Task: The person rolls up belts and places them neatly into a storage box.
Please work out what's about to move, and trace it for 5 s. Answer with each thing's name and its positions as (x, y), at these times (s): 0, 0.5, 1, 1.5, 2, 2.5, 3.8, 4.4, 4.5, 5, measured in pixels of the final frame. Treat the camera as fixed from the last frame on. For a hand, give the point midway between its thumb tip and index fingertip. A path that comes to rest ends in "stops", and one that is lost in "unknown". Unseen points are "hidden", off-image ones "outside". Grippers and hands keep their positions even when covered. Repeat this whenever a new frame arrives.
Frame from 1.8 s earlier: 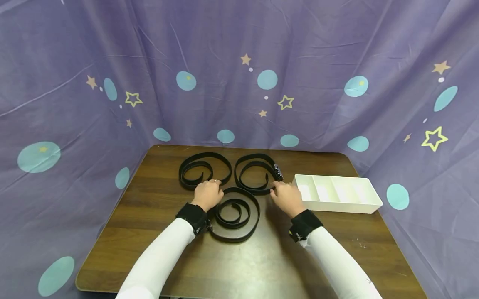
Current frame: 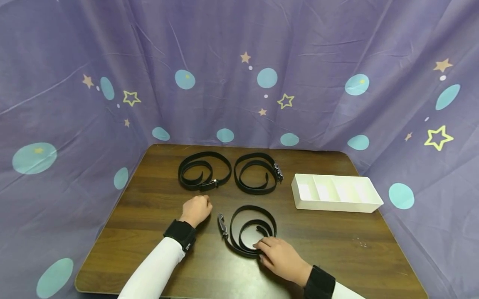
black belt with metal buckle: (251, 231) (250, 231) (246, 228) (249, 228) (252, 229) (253, 231) (244, 222) (249, 219) (250, 218) (247, 216)
left hand: (213, 205) (223, 226) (229, 207) (250, 201) (251, 202) (259, 223) (244, 211) (251, 211) stops
right hand: (262, 251) (270, 231) (261, 222) (253, 221) (256, 214) (249, 204) (275, 240) (246, 242) (245, 238) (248, 229)

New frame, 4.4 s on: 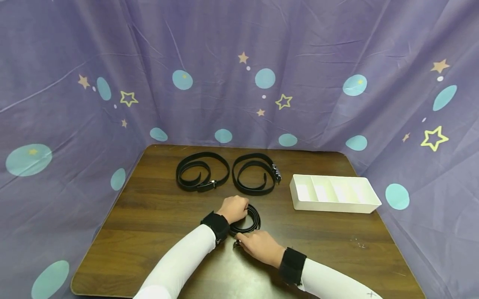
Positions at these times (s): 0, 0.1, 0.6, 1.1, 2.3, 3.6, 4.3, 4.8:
left hand: (249, 211) (248, 211) (247, 211) (254, 228) (246, 248) (250, 200) (250, 204) (256, 219)
right hand: (244, 243) (243, 239) (246, 230) (255, 210) (264, 204) (260, 221) (263, 220) (247, 197)

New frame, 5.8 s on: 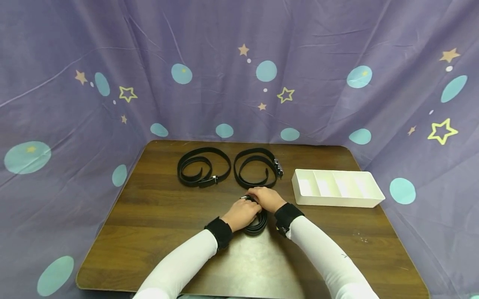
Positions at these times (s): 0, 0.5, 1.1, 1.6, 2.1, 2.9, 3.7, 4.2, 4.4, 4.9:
black belt with metal buckle: (255, 221) (255, 224) (236, 215) (246, 213) (252, 213) (250, 210) (243, 211) (242, 211) (252, 207) (258, 218)
left hand: (262, 215) (260, 223) (235, 214) (245, 207) (253, 211) (250, 210) (258, 236) (255, 250) (241, 256) (217, 224)
right hand: (252, 197) (255, 200) (284, 214) (260, 249) (245, 241) (250, 226) (247, 218) (251, 213) (260, 205) (266, 219)

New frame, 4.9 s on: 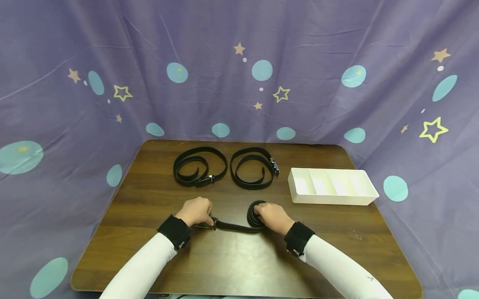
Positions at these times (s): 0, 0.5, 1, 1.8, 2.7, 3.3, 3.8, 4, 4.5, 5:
black belt with metal buckle: (254, 217) (241, 223) (244, 226) (247, 227) (250, 226) (240, 221) (242, 210) stops
left hand: (214, 224) (237, 201) (253, 212) (248, 230) (250, 233) (240, 225) (242, 213) (244, 213) (246, 213) (247, 217)
right hand: (263, 218) (250, 231) (249, 230) (254, 215) (253, 205) (279, 204) (261, 227) (257, 232) (248, 230) (250, 222)

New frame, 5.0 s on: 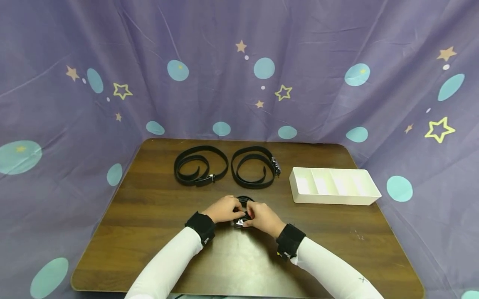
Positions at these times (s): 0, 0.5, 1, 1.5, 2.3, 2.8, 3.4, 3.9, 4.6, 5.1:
black belt with metal buckle: (244, 210) (243, 211) (246, 214) (245, 211) (266, 208) (249, 226) (249, 223) (248, 224) (253, 224) (254, 225)
left hand: (248, 217) (247, 223) (245, 223) (251, 233) (220, 239) (227, 208) (252, 214) (252, 222) (251, 224) (256, 224)
right hand: (251, 223) (250, 214) (249, 214) (250, 211) (274, 207) (257, 229) (252, 226) (255, 219) (257, 205) (258, 210)

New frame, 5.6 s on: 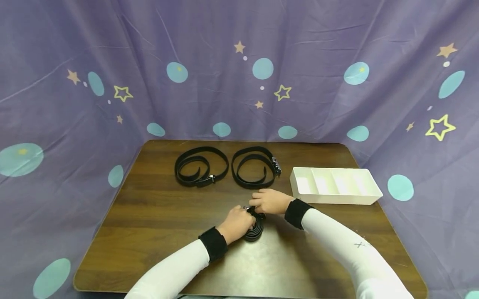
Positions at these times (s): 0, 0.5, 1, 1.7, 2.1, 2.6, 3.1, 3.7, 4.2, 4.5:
black belt with metal buckle: (254, 225) (251, 223) (241, 219) (245, 213) (244, 213) (246, 213) (246, 213) (245, 214) (267, 210) (297, 178)
left hand: (256, 229) (253, 225) (243, 221) (248, 213) (250, 213) (254, 211) (251, 211) (232, 207) stops
right hand: (264, 214) (267, 223) (275, 210) (255, 243) (244, 235) (249, 228) (247, 223) (246, 223) (272, 203) (308, 171)

